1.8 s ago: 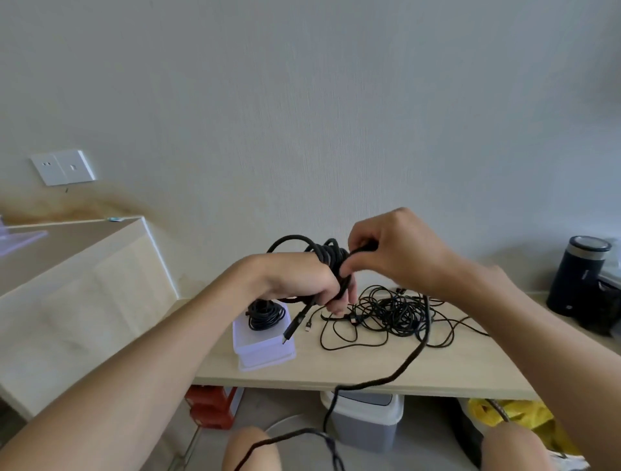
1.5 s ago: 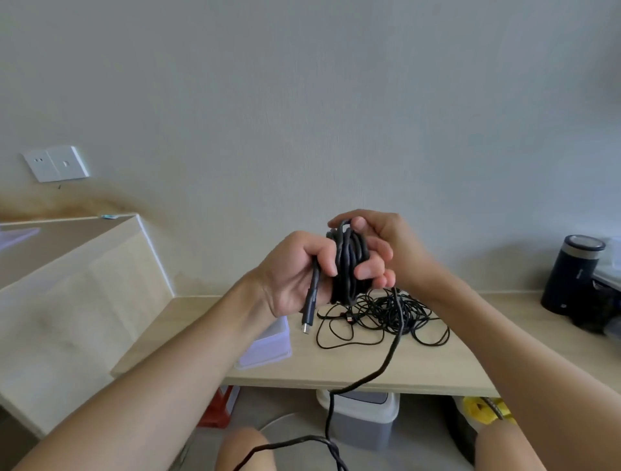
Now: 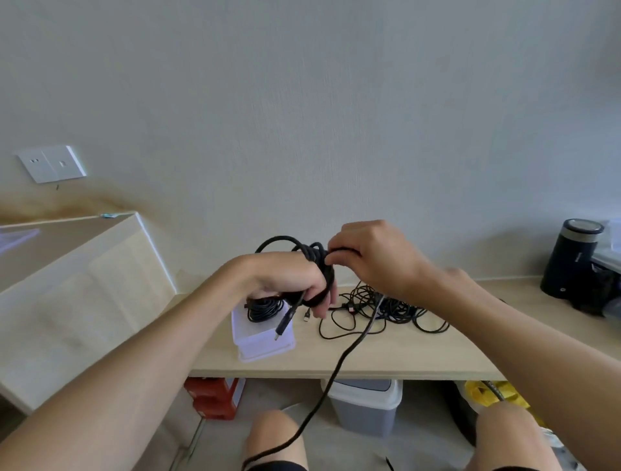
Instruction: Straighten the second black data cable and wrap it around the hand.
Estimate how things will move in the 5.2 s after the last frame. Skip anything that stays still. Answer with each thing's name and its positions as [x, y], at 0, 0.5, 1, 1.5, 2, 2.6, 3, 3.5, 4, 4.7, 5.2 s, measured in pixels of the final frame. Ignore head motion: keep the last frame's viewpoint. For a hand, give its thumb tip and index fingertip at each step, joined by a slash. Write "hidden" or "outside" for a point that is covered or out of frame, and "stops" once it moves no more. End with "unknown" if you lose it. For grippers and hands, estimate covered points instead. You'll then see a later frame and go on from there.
thick black data cable: [317, 266] [337, 230] [336, 219] [340, 246] [311, 223] [297, 187] [270, 205] [282, 177] [275, 187] [252, 185] [218, 199]
left hand: [309, 298]/[331, 308] [333, 230]/[382, 209] [333, 223]/[358, 187] [339, 283]/[368, 230] [327, 247]/[318, 250] [319, 206]/[325, 209] [291, 218]/[294, 223] [308, 187]/[311, 192] [296, 195]/[300, 198] [272, 190]/[265, 193] [240, 198]/[231, 202]
right hand: [326, 254]/[332, 260] [337, 259]/[348, 271] [358, 289]/[330, 264] [364, 283]/[345, 291] [405, 268]/[377, 273] [349, 256]/[335, 254] [369, 240]/[365, 259] [362, 273]/[346, 249] [340, 241]/[322, 254] [373, 225]/[354, 234] [423, 205]/[414, 221]

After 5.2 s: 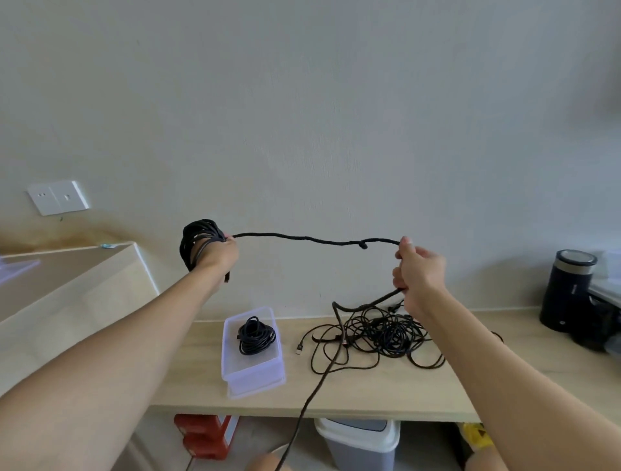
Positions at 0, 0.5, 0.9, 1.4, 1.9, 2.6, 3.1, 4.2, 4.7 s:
thick black data cable: [203, 236] [258, 168] [289, 205] [331, 263] [291, 221] [307, 264] [276, 245] [273, 186] [291, 177]
left hand: [227, 233]/[219, 236] [284, 177]/[287, 182] [314, 231]/[320, 231] [341, 259]/[381, 249] [298, 219]/[309, 190] [318, 308]/[302, 302] [299, 273]/[299, 262] [299, 198]/[299, 202] [324, 188]/[312, 207]
right hand: [404, 241]/[396, 257] [340, 285]/[332, 257] [338, 223]/[345, 240] [338, 232]/[330, 228] [309, 292]/[307, 301] [329, 301]/[318, 308] [339, 270]/[339, 278] [328, 163]/[322, 182] [366, 224]/[361, 188]

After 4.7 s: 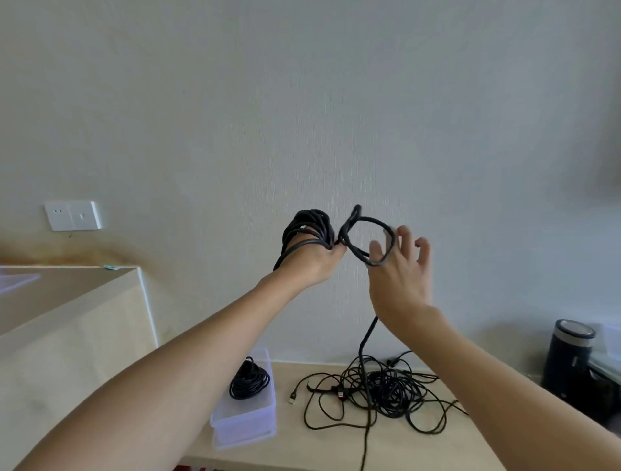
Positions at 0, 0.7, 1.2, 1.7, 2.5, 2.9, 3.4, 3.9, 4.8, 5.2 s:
thick black data cable: [313, 227] [270, 239] [320, 254] [328, 240] [316, 270] [325, 277] [342, 306] [338, 296] [322, 271] [321, 279]
left hand: [344, 241]/[331, 257] [293, 254]/[284, 261] [344, 275]/[342, 282] [358, 253]/[360, 265] [338, 296]/[343, 300] [352, 297]/[357, 306] [371, 332]/[371, 342] [358, 269]/[365, 280] [353, 284]/[354, 285] [349, 295]/[352, 299]
right hand: [380, 278]/[378, 244] [376, 286]/[362, 299] [371, 248]/[368, 255] [365, 294]/[358, 310] [427, 311]/[415, 299] [390, 303]/[376, 295] [388, 295]/[381, 306] [365, 304]/[363, 296] [394, 289]/[402, 293] [396, 286]/[394, 289]

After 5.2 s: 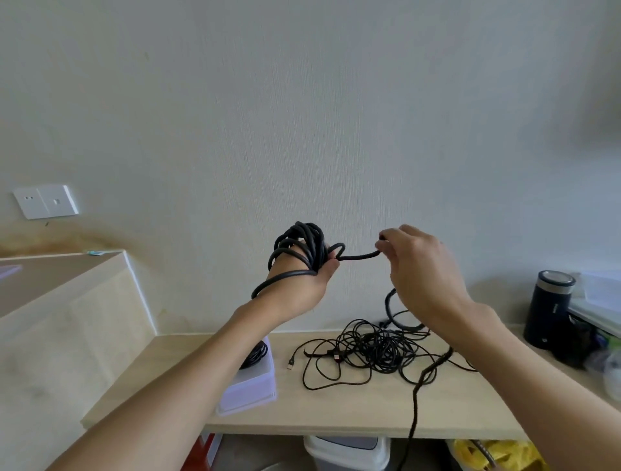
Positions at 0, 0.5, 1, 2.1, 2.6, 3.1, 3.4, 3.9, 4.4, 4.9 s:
thick black data cable: [307, 244] [322, 285] [344, 302] [343, 289] [294, 299] [311, 350] [294, 331] [273, 338] [308, 327] [264, 298]
left hand: [336, 258]/[338, 261] [348, 305]/[356, 312] [368, 270]/[373, 282] [344, 291]/[361, 256] [331, 341]/[313, 328] [337, 372]/[329, 391] [327, 338]/[324, 364] [303, 356]/[298, 364] [315, 314]/[346, 299] [285, 321]/[293, 291]
right hand: [382, 245]/[380, 249] [390, 259]/[388, 272] [371, 297]/[366, 255] [350, 322]/[348, 339] [337, 378]/[323, 377] [352, 322]/[360, 330] [348, 320]/[342, 302] [402, 295]/[394, 283] [359, 339]/[354, 340] [357, 391]/[343, 397]

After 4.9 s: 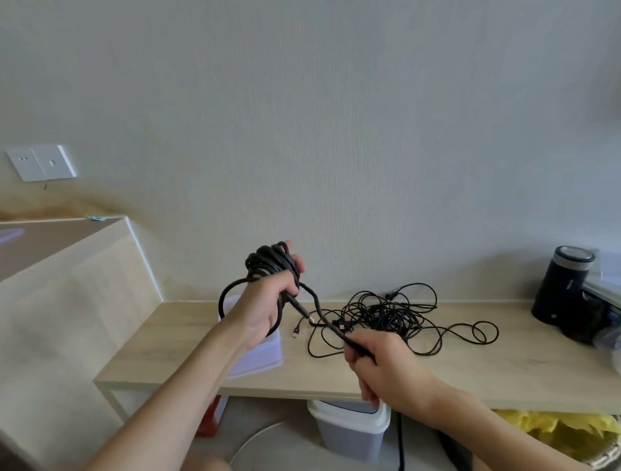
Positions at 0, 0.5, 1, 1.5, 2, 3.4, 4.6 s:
thick black data cable: [273, 264] [307, 290] [345, 315] [317, 276] [335, 297] [313, 300] [309, 259]
left hand: [294, 289]/[302, 258] [318, 322]/[312, 326] [380, 342]/[395, 327] [329, 302]/[341, 256] [342, 331]/[339, 333] [338, 313]/[330, 323] [315, 277]/[329, 255]
right hand: [367, 360]/[353, 365] [366, 341]/[356, 349] [363, 277]/[352, 286] [341, 320]/[341, 342] [365, 331]/[361, 348] [354, 305]/[349, 327] [330, 316]/[324, 329]

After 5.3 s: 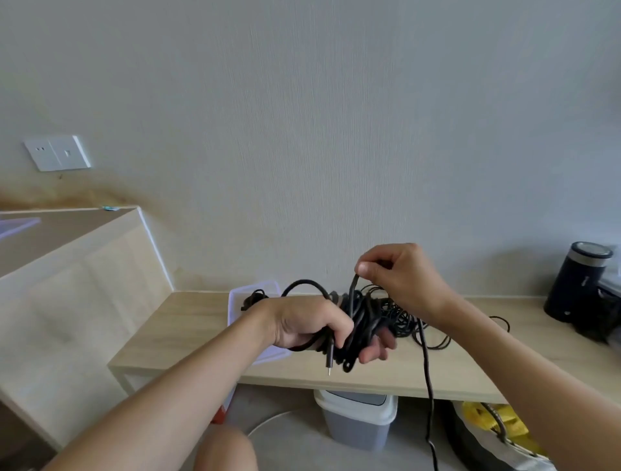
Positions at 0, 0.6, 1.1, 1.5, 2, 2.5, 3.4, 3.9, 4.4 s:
thick black data cable: [356, 320] [327, 247] [336, 290] [346, 312] [327, 242] [324, 242] [309, 263] [326, 246] [315, 243]
left hand: [347, 349]/[364, 355] [328, 249]/[330, 234] [337, 323]/[348, 329] [337, 335]/[364, 344] [327, 242]/[336, 220] [345, 285]/[345, 277] [345, 282]/[340, 284] [342, 226]/[355, 237] [350, 240]/[350, 263]
right hand: [356, 266]/[357, 274] [352, 309]/[349, 327] [350, 281]/[351, 287] [353, 261]/[361, 281] [345, 292]/[337, 310] [368, 302]/[346, 297] [404, 260]/[382, 256] [397, 315]/[406, 330] [372, 253]/[358, 261]

